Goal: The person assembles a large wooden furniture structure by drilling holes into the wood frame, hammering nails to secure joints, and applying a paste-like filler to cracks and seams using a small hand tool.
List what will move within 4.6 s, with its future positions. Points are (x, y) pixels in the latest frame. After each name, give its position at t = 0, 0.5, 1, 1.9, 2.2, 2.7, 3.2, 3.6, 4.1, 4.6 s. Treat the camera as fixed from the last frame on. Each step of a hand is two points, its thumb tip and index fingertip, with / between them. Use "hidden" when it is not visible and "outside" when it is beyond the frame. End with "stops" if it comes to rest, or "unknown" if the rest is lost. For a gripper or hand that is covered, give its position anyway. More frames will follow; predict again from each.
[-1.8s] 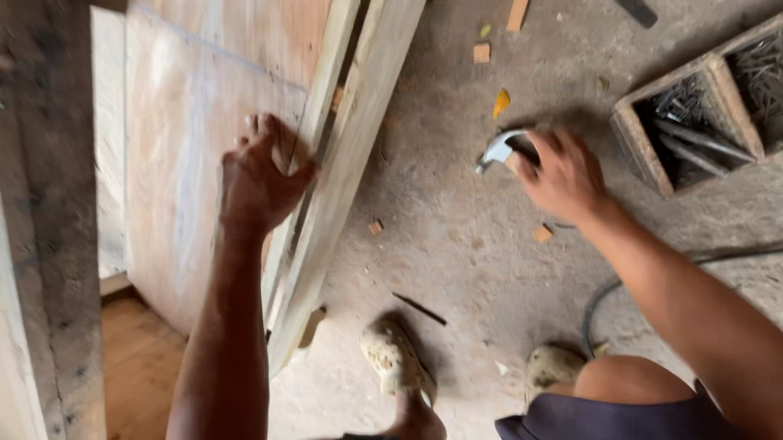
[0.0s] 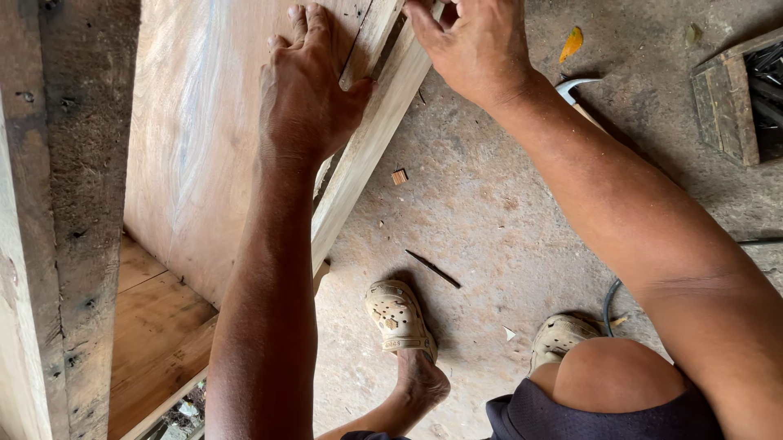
small square wooden block: hidden (416, 12) (447, 84) (491, 186) (496, 187) (490, 187) (497, 180) (493, 142) (502, 126) (644, 155)
small square wooden block: (399, 176) (399, 176) (399, 176) hidden hidden hidden hidden hidden hidden (524, 96)
left hand: (368, 86)/(313, 3) (367, 91)/(314, 11) (394, 93)/(348, 34) (486, 200)/(483, 181) (494, 196)/(499, 171) (493, 201)/(491, 175) (491, 197)/(494, 180) (476, 158)/(485, 146) (465, 141)/(469, 131) (502, 95)/(520, 70)

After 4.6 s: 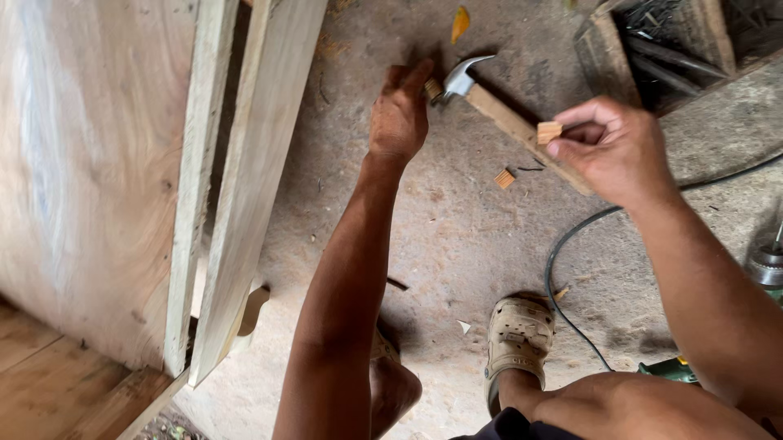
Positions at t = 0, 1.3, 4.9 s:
small square wooden block: (549, 132) (447, 168) hidden
small square wooden block: (432, 89) (439, 171) hidden
left hand: (412, 92)/(423, 64) (438, 185)/(438, 160) (243, 121)/(130, 13)
right hand: (552, 140)/(557, 127) (454, 191)/(450, 159) (435, 84)/(438, 64)

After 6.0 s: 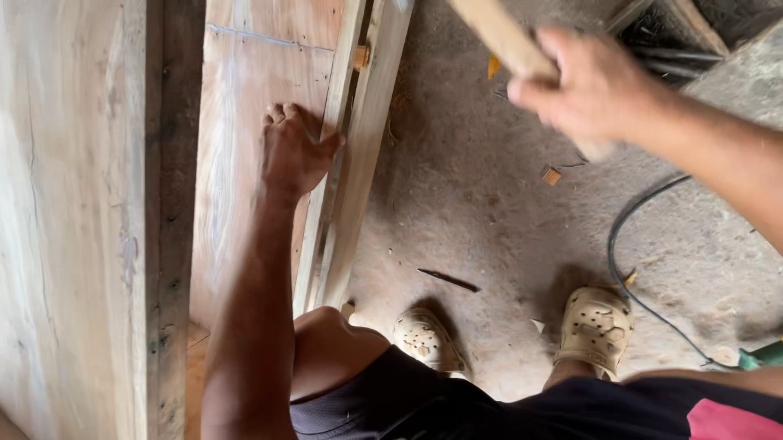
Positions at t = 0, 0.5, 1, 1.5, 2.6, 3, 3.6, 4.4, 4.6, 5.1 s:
claw hammer with wooden handle: (508, 43) (404, 114) (378, 107) (394, 117) (386, 116) (374, 104) (396, 87) (422, 26) (411, 31) (498, 66)
left hand: (344, 135)/(315, 138) (342, 121)/(307, 107) (342, 121)/(311, 114) (347, 122)/(305, 105) (349, 117)/(317, 112) (343, 113)/(310, 106) (344, 112)/(310, 103) (356, 119)/(307, 96) (353, 118)/(308, 95) (356, 123)/(286, 87)
right hand: (522, 96)/(539, 60) (393, 128)/(437, 73) (379, 137)/(407, 75) (386, 139)/(412, 88) (382, 135)/(421, 85) (373, 131)/(413, 81) (394, 114)/(435, 62) (446, 69)/outside (465, 67)/outside (509, 112)/(502, 55)

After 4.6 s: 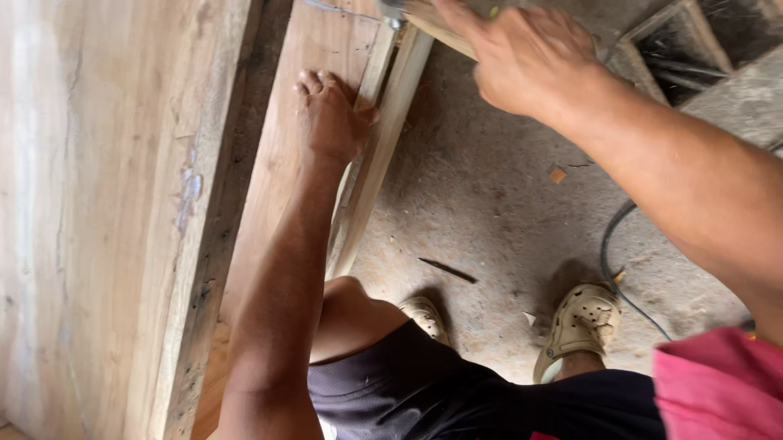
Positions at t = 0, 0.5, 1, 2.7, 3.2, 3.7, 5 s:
claw hammer with wooden handle: (447, 31) (525, 74) (531, 193) stops
green corded electric drill: hidden outside outside outside (661, 178) (671, 179) (597, 168)
left hand: (377, 112)/(333, 85) (382, 116)/(314, 73) (369, 122)/(321, 105) unknown
right hand: (506, 67)/outside (540, 116)/(537, 60) (718, 249)/(752, 235) outside (694, 239)/(681, 197) (700, 239)/(692, 200) (637, 206)/(617, 191)

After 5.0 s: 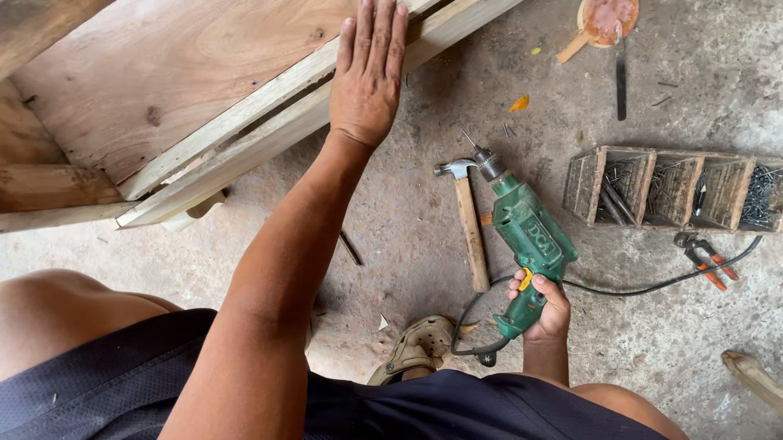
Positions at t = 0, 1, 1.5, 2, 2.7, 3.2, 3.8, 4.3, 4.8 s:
green corded electric drill: (532, 235) (534, 233) (536, 234) (663, 225) outside outside outside outside outside
left hand: (390, 61)/(400, 5) (389, 56)/outside (398, 50)/outside outside outside outside outside outside outside
right hand: (538, 280)/(530, 261) (542, 266)/(539, 255) (539, 268)/(537, 254) (669, 276)/(694, 232) outside outside outside outside outside

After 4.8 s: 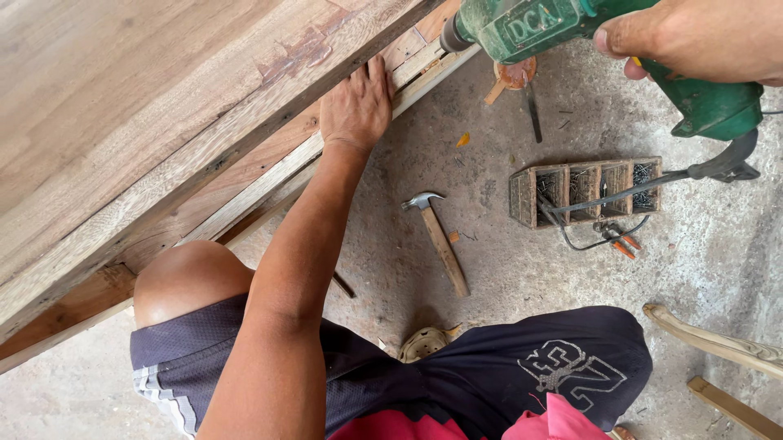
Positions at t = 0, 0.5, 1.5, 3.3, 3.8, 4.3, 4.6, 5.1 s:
green corded electric drill: (573, 21) (568, 22) (563, 31) (582, 61) (660, 302) (610, 347) (604, 354) (604, 354)
left hand: (387, 77)/(371, 52) (382, 80)/(371, 55) (387, 78)/(377, 47) (395, 87)/(364, 55) (387, 90)/(362, 75) (358, 81)/(346, 76) (384, 93)/(369, 89) (379, 98)/(375, 84)
right hand: (596, 41)/(606, 35) (597, 43)/(613, 46) (586, 58)/(607, 63) (656, 143)/(659, 136) (627, 334)/(622, 327) (586, 363)/(581, 355) (620, 291)/(622, 287) (594, 197)/(588, 195)

